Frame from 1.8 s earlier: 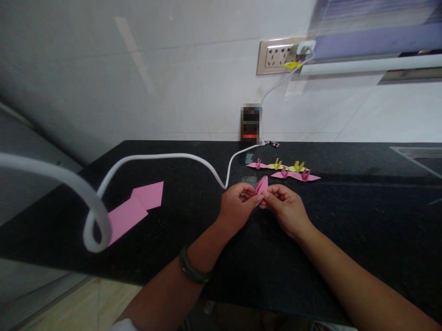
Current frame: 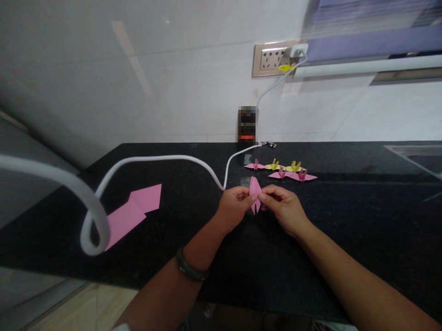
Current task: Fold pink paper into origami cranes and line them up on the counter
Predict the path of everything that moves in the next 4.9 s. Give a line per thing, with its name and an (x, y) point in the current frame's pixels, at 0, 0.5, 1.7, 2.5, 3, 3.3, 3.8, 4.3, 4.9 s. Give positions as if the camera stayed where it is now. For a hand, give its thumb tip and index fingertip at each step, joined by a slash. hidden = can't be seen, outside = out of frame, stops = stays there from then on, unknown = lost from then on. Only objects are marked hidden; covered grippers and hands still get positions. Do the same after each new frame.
left hand: (259, 197)/(259, 197) (255, 191)/(259, 194) (258, 196)/(260, 200) (258, 195)/(261, 199) (259, 197)/(259, 199) (257, 196)/(258, 201) (262, 200)/(256, 203) (265, 203)/(264, 208) (264, 203)/(260, 205)

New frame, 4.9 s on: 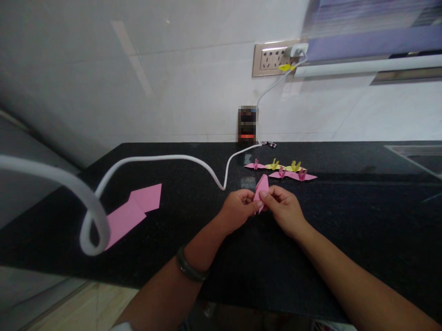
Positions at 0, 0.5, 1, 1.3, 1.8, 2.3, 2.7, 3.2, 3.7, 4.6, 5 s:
left hand: (264, 203)/(260, 205) (264, 200)/(260, 203) (264, 198)/(262, 209) (262, 197)/(262, 210) (261, 196)/(263, 211) (262, 197)/(259, 211) (262, 198)/(260, 212) (260, 196)/(259, 207) (257, 194)/(256, 201) (255, 195)/(249, 187) (255, 197)/(250, 190)
right hand: (262, 195)/(261, 201) (264, 193)/(266, 207) (259, 197)/(261, 209) (259, 196)/(259, 209) (260, 196)/(259, 208) (259, 197)/(260, 209) (259, 197)/(262, 210) (262, 196)/(265, 207) (261, 197)/(263, 205) (260, 195)/(261, 196) (260, 195)/(262, 191)

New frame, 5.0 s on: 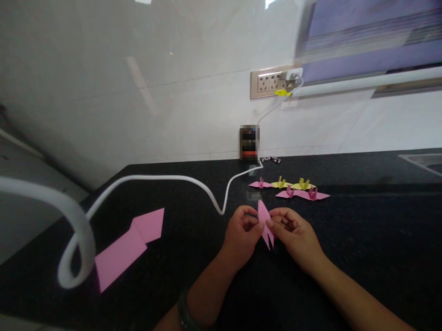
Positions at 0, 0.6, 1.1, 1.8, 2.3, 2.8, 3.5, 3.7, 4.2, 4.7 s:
left hand: (264, 224)/(258, 216) (263, 224)/(260, 221) (266, 227)/(261, 216) (267, 228)/(266, 226) (268, 224)/(268, 227) (266, 224)/(269, 223) (266, 225)/(269, 234) (265, 225)/(269, 234) (268, 222)/(273, 230) (261, 218)/(266, 232)
right hand: (269, 223)/(271, 216) (268, 224)/(271, 225) (270, 227)/(269, 227) (274, 229)/(270, 231) (274, 230)/(270, 235) (270, 225)/(270, 229) (270, 225)/(270, 228) (270, 225)/(272, 230) (273, 223)/(275, 230) (270, 228)/(267, 224)

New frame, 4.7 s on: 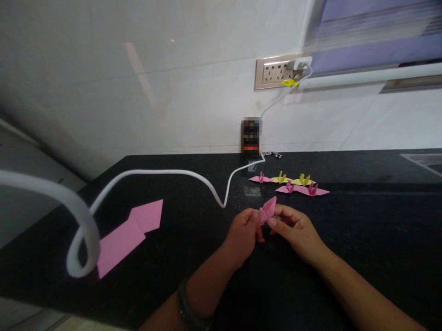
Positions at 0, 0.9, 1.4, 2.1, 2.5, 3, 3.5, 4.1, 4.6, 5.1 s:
partly folded pink paper crane: (267, 212) (265, 217) (269, 228) (269, 222) (266, 221) (265, 224) (265, 228) (266, 223) stops
left hand: (260, 212)/(264, 226) (264, 216)/(269, 219) (267, 222)/(268, 221) (268, 217)/(268, 218) (264, 217)/(266, 219) (265, 219)/(265, 221) (265, 219)/(263, 227) (265, 217)/(264, 223) (264, 217)/(263, 221) (261, 211)/(267, 222)
right hand: (269, 221)/(266, 218) (270, 218)/(269, 218) (271, 221)/(271, 219) (275, 219)/(271, 223) (269, 216)/(264, 217) (267, 219)/(265, 223) (268, 222)/(268, 226) (264, 224)/(267, 232) (263, 227)/(262, 234) (271, 215)/(267, 217)

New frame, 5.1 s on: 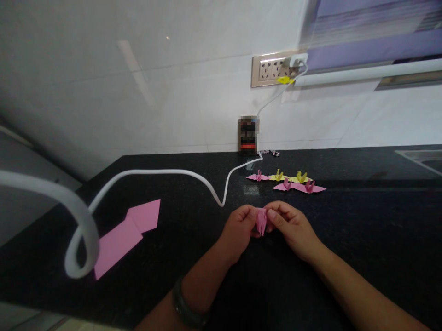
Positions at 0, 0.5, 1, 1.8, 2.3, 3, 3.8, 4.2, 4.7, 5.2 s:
left hand: (258, 209)/(264, 219) (259, 210)/(266, 223) (260, 212)/(263, 224) (263, 216)/(262, 221) (258, 214)/(260, 221) (259, 218)/(262, 219) stops

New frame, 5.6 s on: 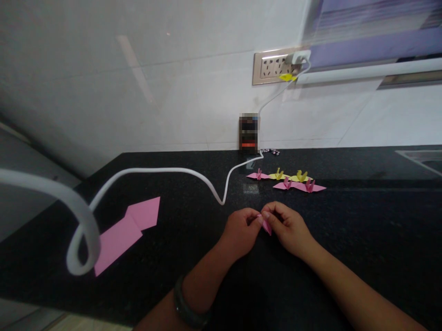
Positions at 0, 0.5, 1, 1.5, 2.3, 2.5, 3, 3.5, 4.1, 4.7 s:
partly folded pink paper crane: (266, 223) (263, 222) (265, 223) (266, 225) (268, 227) (268, 228) (268, 228) (265, 224) (258, 219) (257, 221)
left hand: (263, 217)/(265, 222) (259, 214)/(262, 220) (261, 215)/(263, 222) (260, 215)/(262, 226) (262, 220)/(263, 231) (263, 219)/(262, 232) (263, 219)/(263, 231) (260, 214)/(263, 221) (257, 210)/(256, 209) (256, 211)/(256, 209)
right hand: (267, 213)/(264, 218) (263, 213)/(261, 215) (266, 214)/(270, 223) (265, 214)/(270, 223) (264, 214)/(268, 226) (264, 214)/(269, 226) (265, 214)/(273, 226) (266, 212)/(271, 223) (264, 216)/(259, 209) (266, 217)/(259, 213)

